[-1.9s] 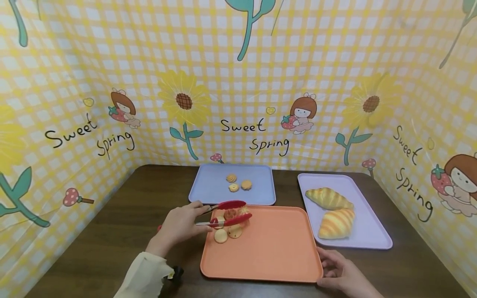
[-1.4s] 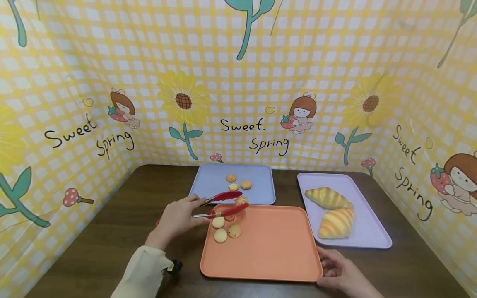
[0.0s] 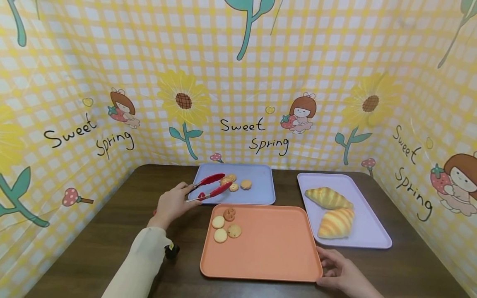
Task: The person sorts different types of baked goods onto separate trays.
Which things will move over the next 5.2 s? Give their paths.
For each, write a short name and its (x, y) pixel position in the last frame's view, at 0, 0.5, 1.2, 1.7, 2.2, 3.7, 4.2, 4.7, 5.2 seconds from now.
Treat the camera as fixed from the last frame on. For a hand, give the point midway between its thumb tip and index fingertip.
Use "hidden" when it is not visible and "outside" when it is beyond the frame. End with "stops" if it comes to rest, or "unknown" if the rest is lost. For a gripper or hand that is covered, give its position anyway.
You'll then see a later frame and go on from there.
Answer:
red-tipped metal tongs: (202, 190) (201, 192) (200, 192) (199, 192) (199, 198) (205, 234) stops
left hand: (190, 193) (191, 193) (190, 195) (188, 196) (187, 201) (192, 234) stops

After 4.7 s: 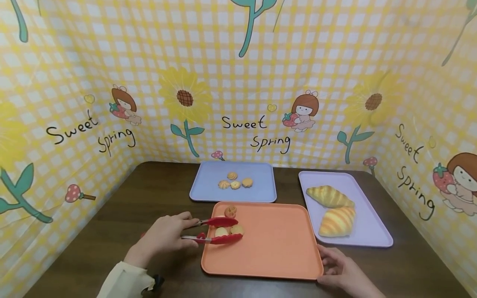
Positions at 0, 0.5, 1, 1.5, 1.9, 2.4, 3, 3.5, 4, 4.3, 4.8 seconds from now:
red-tipped metal tongs: (206, 231) (207, 231) (206, 226) (202, 214) (195, 204) (192, 194) (196, 183) stops
golden speckled round cookie: (236, 229) (238, 230) (238, 224) (232, 209) (226, 197) (220, 185) (219, 175) stops
left hand: (192, 232) (193, 232) (192, 228) (188, 217) (183, 207) (180, 198) (184, 187) stops

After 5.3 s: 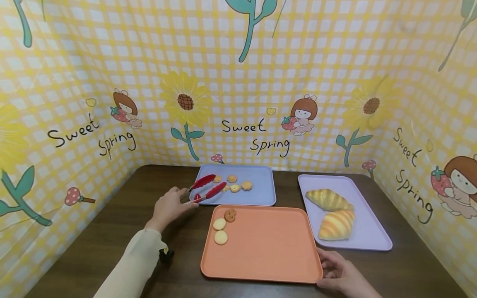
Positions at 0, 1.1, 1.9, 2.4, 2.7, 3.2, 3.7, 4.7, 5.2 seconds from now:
red-tipped metal tongs: (198, 191) (206, 222) (206, 225) (207, 226) (206, 225) (205, 225) (206, 226) (215, 217) (219, 207)
brown chocolate chip cookie: (230, 215) (230, 215) (230, 215) (234, 221) (234, 221) (234, 221) (235, 222) (243, 213) (246, 201)
left hand: (185, 196) (194, 226) (195, 229) (196, 229) (195, 229) (194, 228) (193, 228) (200, 218) (206, 209)

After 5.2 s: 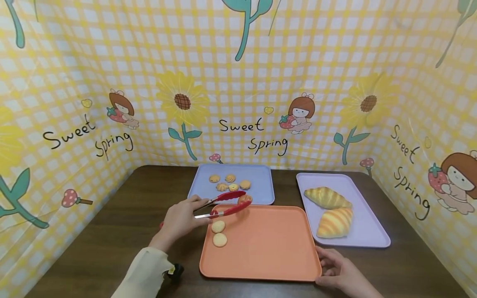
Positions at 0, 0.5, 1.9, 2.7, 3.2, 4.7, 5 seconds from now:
red-tipped metal tongs: (217, 207) (228, 198) (238, 195) (236, 193) (224, 200) (188, 226) (192, 224)
brown chocolate chip cookie: (244, 200) (255, 193) (260, 194) stops
left hand: (204, 209) (216, 201) (226, 197) (221, 196) (211, 202) (178, 230) (182, 227)

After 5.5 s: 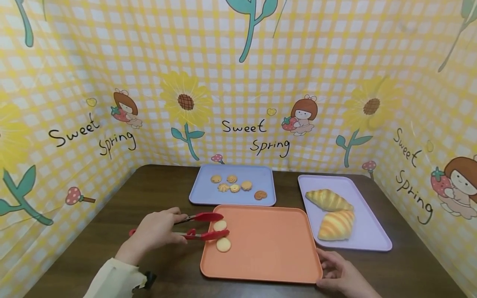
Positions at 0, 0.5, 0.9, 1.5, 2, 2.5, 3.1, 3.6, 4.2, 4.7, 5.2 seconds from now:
red-tipped metal tongs: (192, 226) (196, 226) (197, 226) (195, 226) (196, 225) (197, 228) (200, 231) (204, 231) stops
pale round cookie: (220, 225) (222, 227) (223, 227) (222, 223) (222, 223) (225, 226) (228, 228) (234, 230) stops
left hand: (182, 230) (185, 229) (185, 228) (183, 228) (185, 228) (185, 230) (187, 233) (192, 232) stops

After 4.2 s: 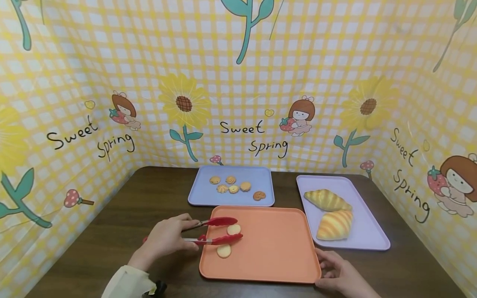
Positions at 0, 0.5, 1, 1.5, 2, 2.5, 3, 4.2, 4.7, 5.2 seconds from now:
red-tipped metal tongs: (204, 232) (203, 230) (204, 231) (203, 228) (200, 220) (196, 214) (192, 207) (184, 195) stops
pale round cookie: (234, 229) (234, 228) (235, 229) (235, 224) (232, 214) (228, 205) (222, 195) (204, 183) stops
left hand: (192, 233) (190, 231) (192, 233) (190, 230) (189, 223) (186, 216) (182, 209) (173, 198) stops

